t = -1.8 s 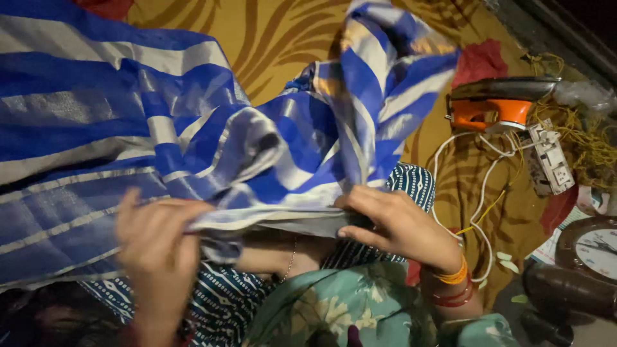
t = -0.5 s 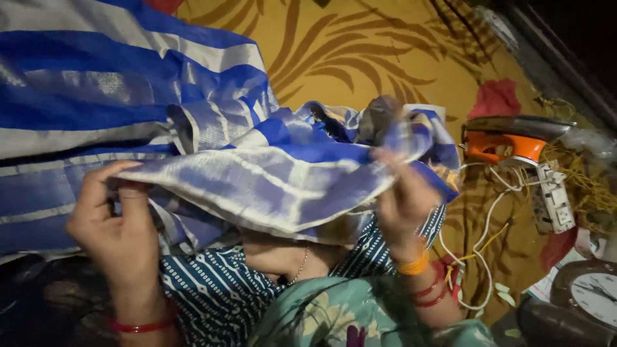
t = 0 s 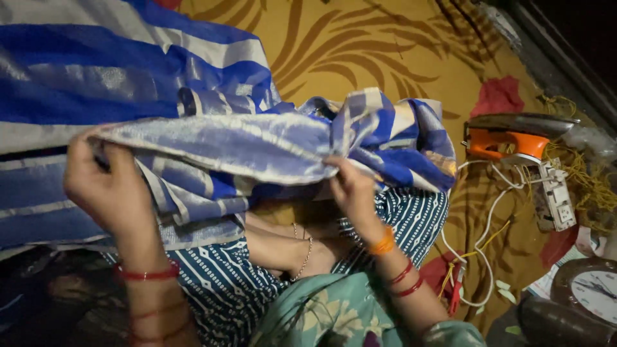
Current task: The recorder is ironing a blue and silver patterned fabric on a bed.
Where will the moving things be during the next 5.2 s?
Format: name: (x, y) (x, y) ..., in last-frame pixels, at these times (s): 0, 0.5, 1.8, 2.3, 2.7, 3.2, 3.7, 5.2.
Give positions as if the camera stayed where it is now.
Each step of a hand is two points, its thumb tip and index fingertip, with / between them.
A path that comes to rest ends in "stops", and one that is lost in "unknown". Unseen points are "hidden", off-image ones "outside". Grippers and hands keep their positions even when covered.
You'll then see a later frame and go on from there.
blue and silver patterned fabric: (202, 130) (211, 127) (221, 134) (212, 142) (200, 138) (213, 138) (220, 101) (179, 79)
left hand: (119, 143)/(120, 134) (334, 171)/(332, 148) (301, 222)/(305, 206) (288, 256)/(290, 247) (280, 260)/(283, 247) (183, 104)/(193, 88) (110, 140)/(123, 128) unknown
right hand: (330, 178)/(326, 161) (350, 165)/(348, 152) (496, 119)/(486, 115) (359, 120)/(352, 118) (341, 143)/(338, 138) (433, 61)/(428, 52) (448, 74)/(451, 71) (327, 125)/(322, 113)

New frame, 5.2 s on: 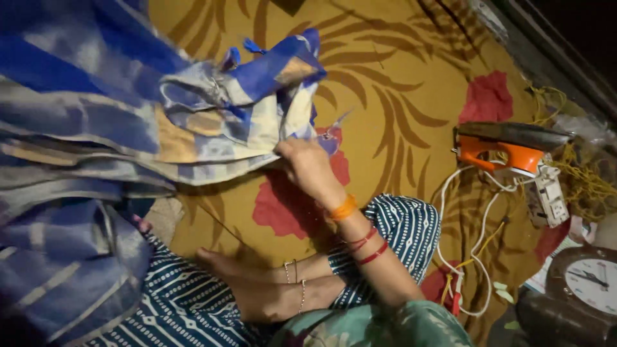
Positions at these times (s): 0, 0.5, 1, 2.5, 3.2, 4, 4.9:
blue and silver patterned fabric: (116, 135) (127, 126) (148, 126) (130, 162) (102, 158) (98, 171) (128, 111)
right hand: (291, 159)/(285, 148) (377, 51)/(378, 34) (376, 150)/(373, 145) (312, 108)/(308, 102) (329, 57)/(318, 51) (279, 84)/(276, 81) (421, 140)/(429, 127)

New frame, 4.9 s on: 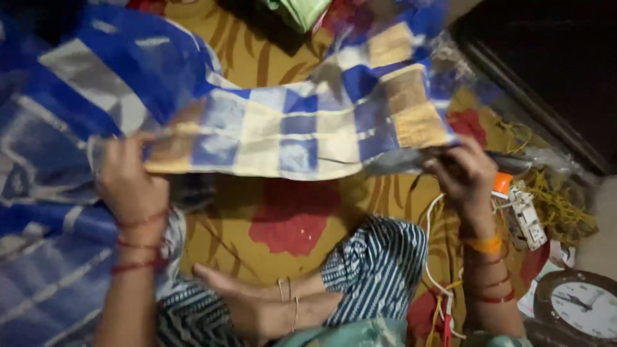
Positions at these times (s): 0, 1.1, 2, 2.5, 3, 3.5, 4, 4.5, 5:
blue and silver patterned fabric: (174, 130) (202, 120) (193, 132) (195, 169) (205, 156) (263, 155) (272, 126) (273, 128) (270, 141)
left hand: (144, 166)/(152, 146) (110, 167)/(114, 165) (183, 182)/(186, 179) (185, 205)/(184, 201) (216, 200)/(208, 196) (234, 60)/(237, 43) (204, 49)/(200, 37) (281, 110)/(267, 81) (275, 120)/(258, 91)
right hand: (423, 160)/(430, 148) (445, 174)/(447, 164) (411, 191)/(413, 191) (425, 228)/(421, 221) (444, 222)/(436, 216) (409, 106)/(414, 93) (410, 66)/(415, 62) (335, 101)/(346, 72) (352, 153)/(359, 127)

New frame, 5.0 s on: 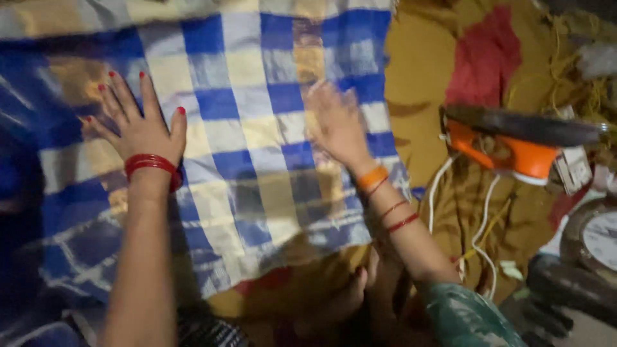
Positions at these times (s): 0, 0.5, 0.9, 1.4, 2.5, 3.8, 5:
blue and silver patterned fabric: (188, 145) (197, 168) (209, 185) (215, 188) (199, 188) (211, 151) (179, 173)
left hand: (187, 114)/(149, 77) (231, 239)/(247, 219) (205, 267)/(217, 254) (203, 275)/(209, 261) (268, 285)/(271, 279) (261, 187)/(256, 179) (176, 137)/(140, 98)
right hand: (309, 130)/(312, 91) (355, 228)/(355, 213) (375, 241)/(375, 223) (384, 267)/(381, 258) (408, 239)/(400, 232) (420, 186)/(414, 179) (371, 79)/(372, 42)

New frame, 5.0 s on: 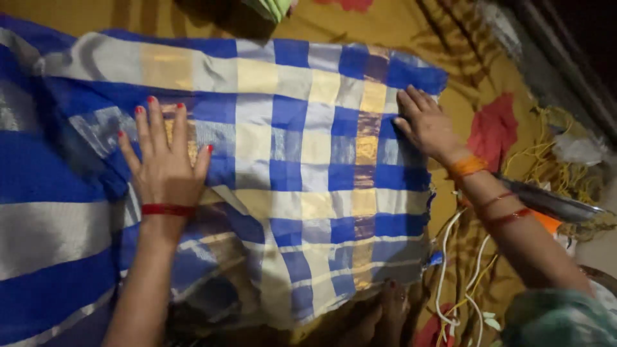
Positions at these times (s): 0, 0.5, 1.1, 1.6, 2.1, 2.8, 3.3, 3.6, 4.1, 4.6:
blue and silver patterned fabric: (202, 183) (205, 183) (191, 192) (187, 195) (193, 184) (226, 190) (239, 202) (236, 207) (239, 196) (264, 187)
left hand: (208, 149)/(182, 107) (217, 156)/(182, 121) (191, 197)/(176, 190) (219, 187)/(201, 154) (227, 205)/(214, 153) (253, 207)/(250, 168) (320, 291)/(320, 282) (295, 281)/(302, 269) (251, 312)/(253, 300) (311, 207)/(306, 174)
right hand: (391, 120)/(398, 88) (278, 131)/(271, 91) (262, 96)/(265, 58) (266, 95)/(269, 57) (245, 159)/(245, 116) (379, 183)/(358, 164) (359, 293)/(354, 277) (357, 293)/(354, 283) (363, 308)/(361, 290) (461, 248)/(452, 235)

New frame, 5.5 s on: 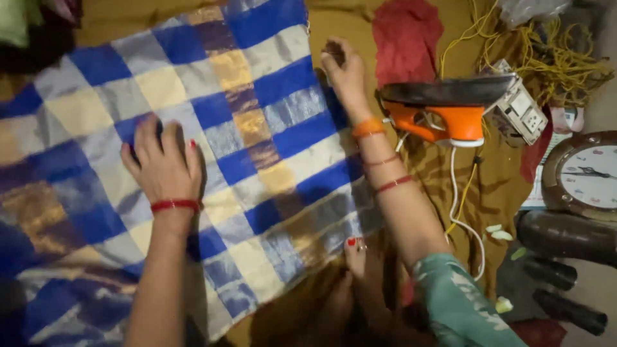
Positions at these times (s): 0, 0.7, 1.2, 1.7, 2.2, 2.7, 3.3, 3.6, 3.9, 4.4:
blue and silver patterned fabric: (188, 183) (160, 132) (106, 132) (132, 142) (104, 217) (78, 222) (80, 208) (82, 197) (95, 200) (95, 215)
left hand: (193, 146)/(173, 126) (162, 82)/(126, 52) (127, 83)/(93, 68) (96, 100)/(69, 85) (40, 158)/(33, 149) (37, 156)/(14, 154) (37, 154)/(6, 152) (69, 165)/(45, 147) (150, 175)/(130, 144) (148, 164)/(127, 131)
right hand: (318, 60)/(324, 43) (282, 23)/(291, 29) (252, 15)/(263, 20) (265, 17)/(274, 22) (199, 139)/(199, 131) (192, 121)/(185, 83) (197, 121)/(191, 85) (193, 117)/(186, 81) (188, 111)/(182, 72) (194, 110)/(187, 71)

